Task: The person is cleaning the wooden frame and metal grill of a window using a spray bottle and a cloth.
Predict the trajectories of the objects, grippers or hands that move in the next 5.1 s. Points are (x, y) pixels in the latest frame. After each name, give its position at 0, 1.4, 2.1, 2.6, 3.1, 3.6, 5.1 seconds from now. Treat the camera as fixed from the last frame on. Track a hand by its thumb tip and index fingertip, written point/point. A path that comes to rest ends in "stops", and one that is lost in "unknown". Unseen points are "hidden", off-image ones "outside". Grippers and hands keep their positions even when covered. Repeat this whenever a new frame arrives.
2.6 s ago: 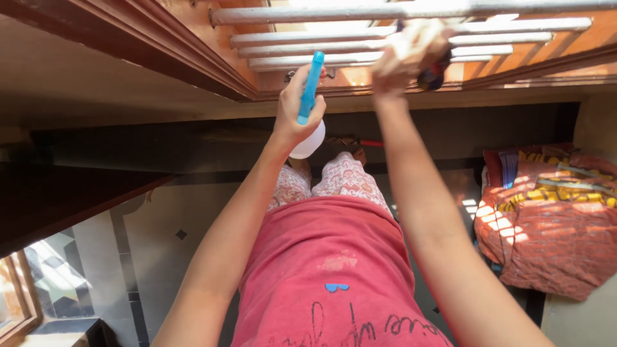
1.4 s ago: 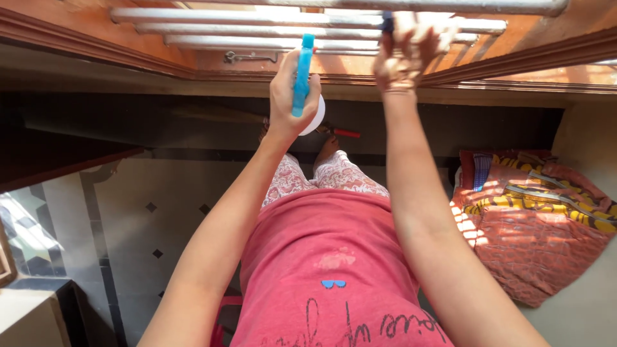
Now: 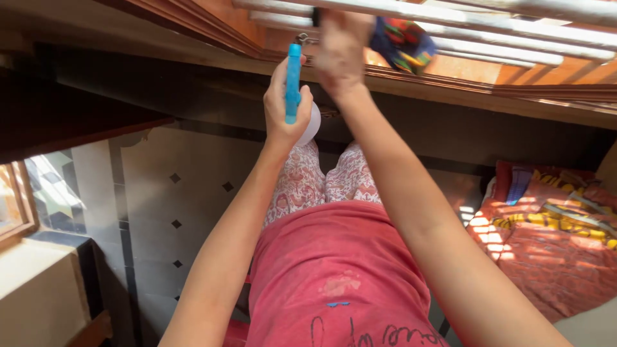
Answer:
white spray bottle with blue nozzle: (295, 106) (262, 84) (261, 88) (259, 88) (249, 86) (257, 83) (266, 88)
dark blue cloth with colourful pattern: (390, 40) (366, 28) (365, 29) (331, 20) (339, 21) (336, 25) (336, 27)
left hand: (305, 86)/(297, 54) (274, 54)/(267, 50) (268, 52)/(267, 47) (269, 68)/(258, 41) (256, 67)/(245, 38) (264, 67)/(257, 38) (276, 70)/(269, 39)
right hand: (321, 38)/(330, 3) (304, 25)/outside (305, 23)/outside (264, 34)/outside (268, 8)/outside outside (296, 7)/(295, 1)

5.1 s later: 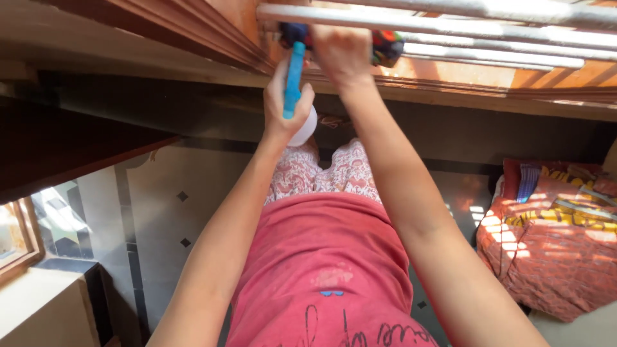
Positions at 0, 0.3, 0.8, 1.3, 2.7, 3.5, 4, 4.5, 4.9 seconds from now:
white spray bottle with blue nozzle: (294, 104) (312, 115) (331, 111) (330, 100) (313, 110) (407, 118) (457, 116) (528, 111) (531, 99)
dark blue cloth with colourful pattern: (359, 43) (436, 61) (489, 70) (443, 68) (377, 65) (488, 76) (529, 80) (556, 86) (575, 87)
left hand: (303, 87)/(296, 58) (327, 95)/(323, 71) (353, 89)/(351, 74) (348, 88)/(342, 58) (320, 97)/(316, 62) (418, 103)/(416, 69) (471, 110)/(471, 74) (548, 120)/(574, 90) (552, 107)/(570, 86)
right hand: (320, 27)/(319, 22) (409, 43)/(406, 52) (448, 57)/(458, 55) (388, 61)/(410, 61) (342, 63)/(347, 42) (469, 70)/(488, 63) (579, 76)/(575, 66) (559, 97)/(546, 87) (576, 95)/(560, 85)

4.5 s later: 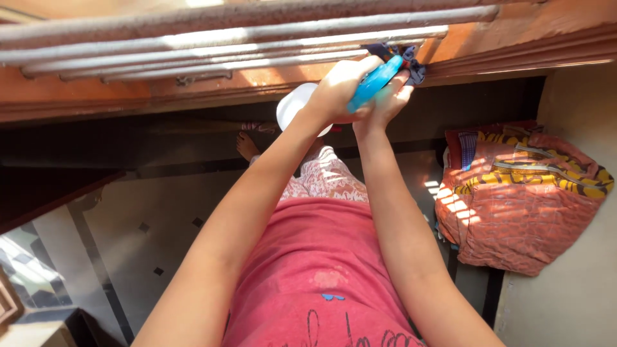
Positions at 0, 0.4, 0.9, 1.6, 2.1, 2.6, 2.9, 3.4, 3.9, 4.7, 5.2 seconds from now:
white spray bottle with blue nozzle: (349, 96) (360, 82) (353, 79) (351, 83) (344, 93) (345, 93) (346, 94) (348, 97) (344, 96) stops
dark blue cloth with colourful pattern: (403, 62) (416, 60) (411, 55) (419, 52) (401, 62) (395, 61) (395, 66) (394, 68) (383, 73) (379, 70) (384, 68)
left hand: (370, 102)/(380, 69) (380, 87)/(391, 63) (373, 82)/(385, 62) (368, 78)/(384, 54) (361, 87)/(369, 68) (358, 89)/(373, 56) (361, 90)/(374, 59) (365, 93)/(377, 63) (360, 95)/(376, 64) (356, 94)/(370, 63) (356, 90)/(371, 59)
right hand: (406, 72)/(397, 63) (415, 68)/(406, 60) (412, 64)/(403, 58) (412, 48)/(429, 46) (410, 51)/(419, 42) (401, 51)/(409, 49) (401, 57)/(413, 53) (403, 62)/(409, 59) (399, 60)/(402, 61) (396, 56)/(399, 54) (405, 52)/(403, 54)

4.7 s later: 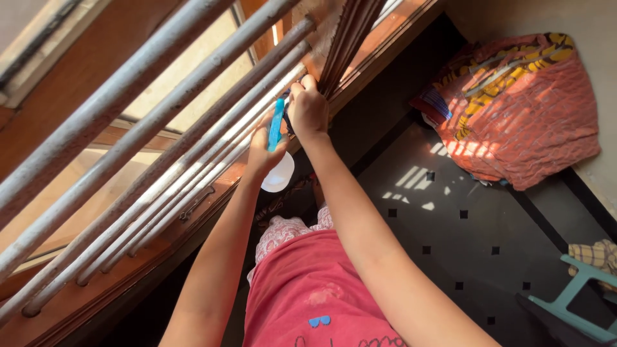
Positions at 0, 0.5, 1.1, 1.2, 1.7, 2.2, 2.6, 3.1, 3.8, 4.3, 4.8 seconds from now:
white spray bottle with blue nozzle: (275, 145) (273, 141) (268, 144) (266, 145) (267, 151) (269, 153) (266, 155) (266, 159) (259, 168) (255, 162) (253, 165)
dark blue cloth with colourful pattern: (289, 108) (290, 105) (286, 112) (284, 116) (283, 119) (288, 117) (281, 113) (271, 113) (265, 116) (262, 125) (264, 130)
left hand: (284, 135)/(279, 108) (282, 133)/(277, 105) (277, 135)/(276, 110) (276, 136)/(275, 111) (278, 142)/(272, 116) (278, 142)/(271, 118) (273, 143)/(267, 125) (271, 148)/(262, 124) (263, 152)/(259, 138) (262, 148)/(261, 135) (261, 154)/(261, 145)
right hand: (293, 91)/(295, 88) (295, 85)/(295, 87) (291, 92)/(289, 88) (288, 96)/(288, 91) (287, 98)/(288, 94) (291, 98)/(289, 92) (288, 101)/(287, 97) (271, 105)/(270, 99) (267, 99)/(268, 96) (258, 109)/(255, 99) (259, 110)/(257, 102)

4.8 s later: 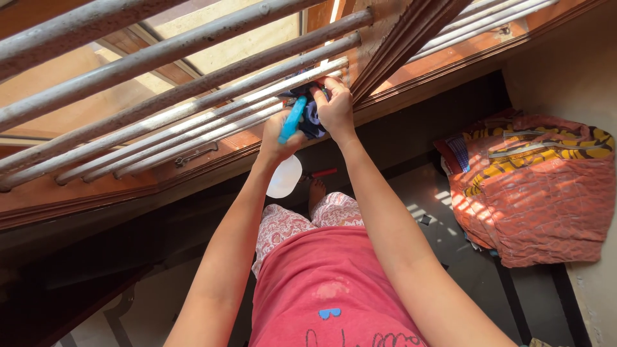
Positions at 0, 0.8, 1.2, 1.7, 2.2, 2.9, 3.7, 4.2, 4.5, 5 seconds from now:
white spray bottle with blue nozzle: (286, 141) (270, 164) (248, 162) (264, 154) (271, 155) (243, 174) (204, 196) (179, 213) (177, 209) (145, 215)
dark blue cloth with colourful pattern: (310, 110) (331, 104) (308, 93) (343, 84) (338, 89) (263, 122) (289, 96) (265, 104) (243, 113) (129, 158)
left hand: (298, 133)/(300, 124) (280, 152)/(283, 136) (258, 153)/(259, 132) (275, 148)/(276, 127) (283, 149)/(284, 132) (252, 165)/(249, 148) (211, 187)/(199, 162) (186, 202)/(177, 176) (184, 198)/(175, 173) (153, 203)/(140, 180)
right hand: (314, 88)/(314, 81) (298, 96)/(296, 93) (299, 90)/(300, 90) (345, 76)/(347, 76) (352, 78)/(357, 70) (270, 116)/(268, 108) (288, 106)/(290, 96) (264, 99)/(272, 94) (242, 110)/(247, 100) (139, 169)/(122, 161)

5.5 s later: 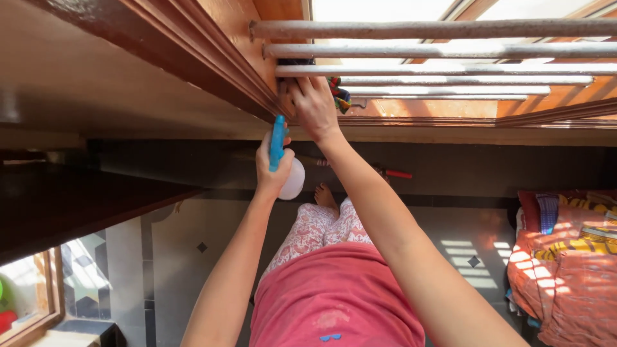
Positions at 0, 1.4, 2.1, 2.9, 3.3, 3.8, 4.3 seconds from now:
white spray bottle with blue nozzle: (280, 162) (290, 169) (318, 156) (345, 144) (375, 132) (377, 127) (383, 138)
dark blue cloth with colourful pattern: (326, 89) (349, 112) (373, 94) (433, 96) (443, 99) (418, 90) (456, 113)
left hand: (288, 152)/(283, 125) (300, 161)/(297, 133) (331, 145)/(333, 112) (361, 129)/(369, 92) (392, 116)/(400, 76) (390, 115)/(392, 60) (393, 125)/(397, 65)
right hand: (293, 96)/(289, 81) (358, 108)/(361, 90) (371, 87)/(382, 67) (446, 71)/(454, 54) (449, 76)/(458, 56) (415, 47)/(419, 60) (464, 61)/(462, 78)

